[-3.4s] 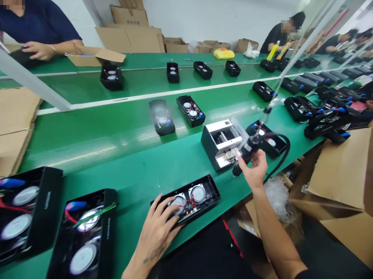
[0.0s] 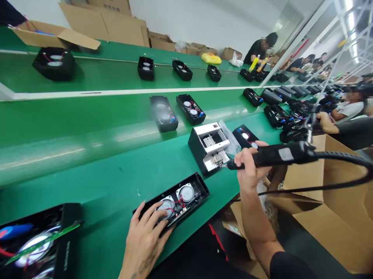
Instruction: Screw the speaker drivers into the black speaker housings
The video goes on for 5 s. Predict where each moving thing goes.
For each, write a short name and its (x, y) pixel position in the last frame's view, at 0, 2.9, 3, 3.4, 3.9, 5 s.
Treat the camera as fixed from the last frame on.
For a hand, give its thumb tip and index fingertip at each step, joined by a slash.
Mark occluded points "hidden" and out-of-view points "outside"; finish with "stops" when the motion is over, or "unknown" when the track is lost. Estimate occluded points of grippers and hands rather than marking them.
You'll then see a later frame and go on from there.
black electric screwdriver: (269, 156) hidden (242, 203) (237, 169) (234, 167) (242, 203)
left hand: (169, 219)/(169, 223) (169, 220)/(176, 215) (166, 222)/(166, 223) (187, 212)/(184, 206) (186, 209)/(184, 207) (187, 209)/(185, 209)

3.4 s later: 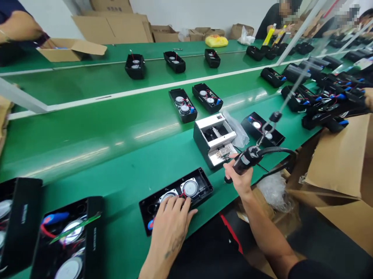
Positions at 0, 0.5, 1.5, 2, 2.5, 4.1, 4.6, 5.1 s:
black electric screwdriver: (244, 163) (241, 160) (238, 206) (227, 207) hidden (232, 151) stops
black speaker housing: (176, 201) (178, 199) (172, 202) (170, 203) (169, 204) (141, 143) (142, 108) (142, 108)
black speaker housing: (69, 242) (69, 242) (69, 242) (69, 242) (69, 242) (69, 242) (69, 242) (79, 260)
left hand: (193, 206)/(190, 200) (192, 202)/(191, 200) (193, 203)/(192, 202) (192, 203)/(192, 203) (192, 204)/(192, 205) (161, 156)/(161, 154) (142, 162)/(141, 153) (41, 277)/(46, 264)
right hand: (225, 163)/(229, 159) (221, 164)/(225, 160) (207, 208)/(214, 196) (199, 206)/(204, 196) unknown

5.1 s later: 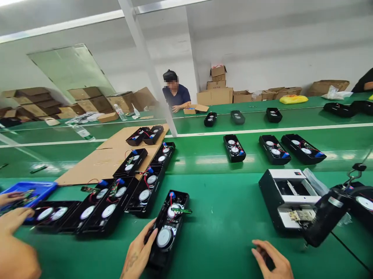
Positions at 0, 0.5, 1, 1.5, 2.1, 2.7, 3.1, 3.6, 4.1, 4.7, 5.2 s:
black electric screwdriver: (326, 217) (326, 217) (326, 217) (326, 217) (326, 217) (326, 217) (326, 217) (326, 217) (325, 209) (369, 211) outside
black speaker housing: (168, 231) (225, 227) (235, 236) (220, 216) (218, 218) (219, 219) (219, 207) (221, 209) (217, 216) (234, 227) (234, 226)
narrow green circuit board: (181, 210) (242, 210) (240, 208) (219, 202) hidden hidden hidden hidden hidden hidden hidden
left hand: (158, 225)/(156, 219) (212, 223)/(212, 212) (216, 206)/(225, 207) (207, 230)/(202, 229) (212, 237)/(211, 228) (214, 240)/(219, 234) (214, 224)/(205, 223) (214, 228)/(211, 226) (213, 232)/(211, 233) (228, 242)/(225, 242) (230, 242)/(226, 242)
right hand: (253, 251)/(253, 246) (249, 212)/(250, 216) (240, 204)/(239, 204) (224, 207)/(217, 204) (223, 230)/(221, 237) (227, 238)/(220, 240) (219, 221)/(212, 215) (217, 226)/(212, 221) (311, 211)/(336, 210) (326, 195)/(339, 199) (332, 198)/(347, 202)

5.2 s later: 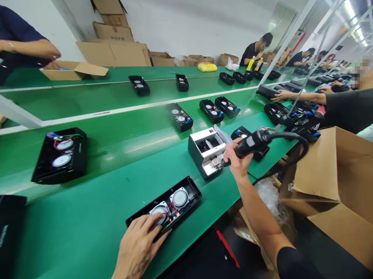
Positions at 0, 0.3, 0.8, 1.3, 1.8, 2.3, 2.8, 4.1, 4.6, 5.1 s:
black electric screwdriver: (247, 146) (226, 155) (219, 181) (213, 187) (212, 191) (208, 202) (237, 173) (180, 205) (178, 223) (228, 184)
black speaker housing: (165, 209) (163, 210) (158, 212) (156, 213) (154, 214) (153, 214) (157, 213) (146, 219) (147, 219) (147, 232)
left hand: (165, 225)/(162, 226) (165, 225)/(161, 227) (167, 225)/(163, 230) (167, 226)/(163, 230) (169, 226)/(163, 229) (169, 227)/(165, 230) (165, 227)/(164, 229) (169, 224)/(172, 219) (164, 227)/(172, 215) (135, 242)/(150, 226)
right hand: (227, 146)/(234, 145) (210, 162)/(217, 158) (191, 192)/(197, 181) (184, 199)/(191, 188) (184, 201)/(192, 191) (180, 208)/(187, 202) (220, 163)/(228, 158) (147, 227)/(157, 210) (142, 247)/(150, 234) (200, 190)/(206, 181)

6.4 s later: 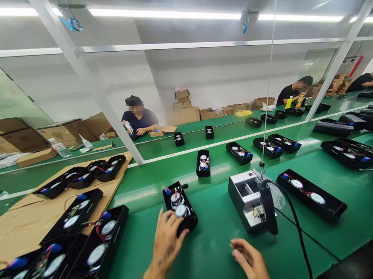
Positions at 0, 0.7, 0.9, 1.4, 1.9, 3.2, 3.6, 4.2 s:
black speaker housing: (180, 208) (205, 256) (204, 254) (201, 250) (205, 250) (205, 245) (206, 245) (208, 248)
narrow green circuit board: (180, 188) (199, 237) (196, 237) hidden hidden hidden hidden hidden
left hand: (184, 224)/(184, 218) outside outside outside/(204, 274) outside (207, 262)/(198, 266) (207, 264)/(195, 266) outside/(207, 276)

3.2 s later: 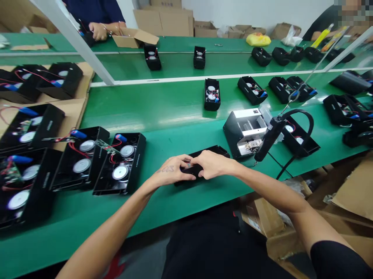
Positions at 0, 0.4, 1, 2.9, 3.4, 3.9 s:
black electric screwdriver: (269, 140) (269, 140) (269, 140) (261, 162) (277, 159) (294, 156)
black speaker housing: (201, 164) (202, 164) (203, 168) (202, 171) stops
left hand: (195, 176)/(186, 177) (195, 177)/(184, 178) (195, 185)/(194, 183) (197, 182)/(198, 185) stops

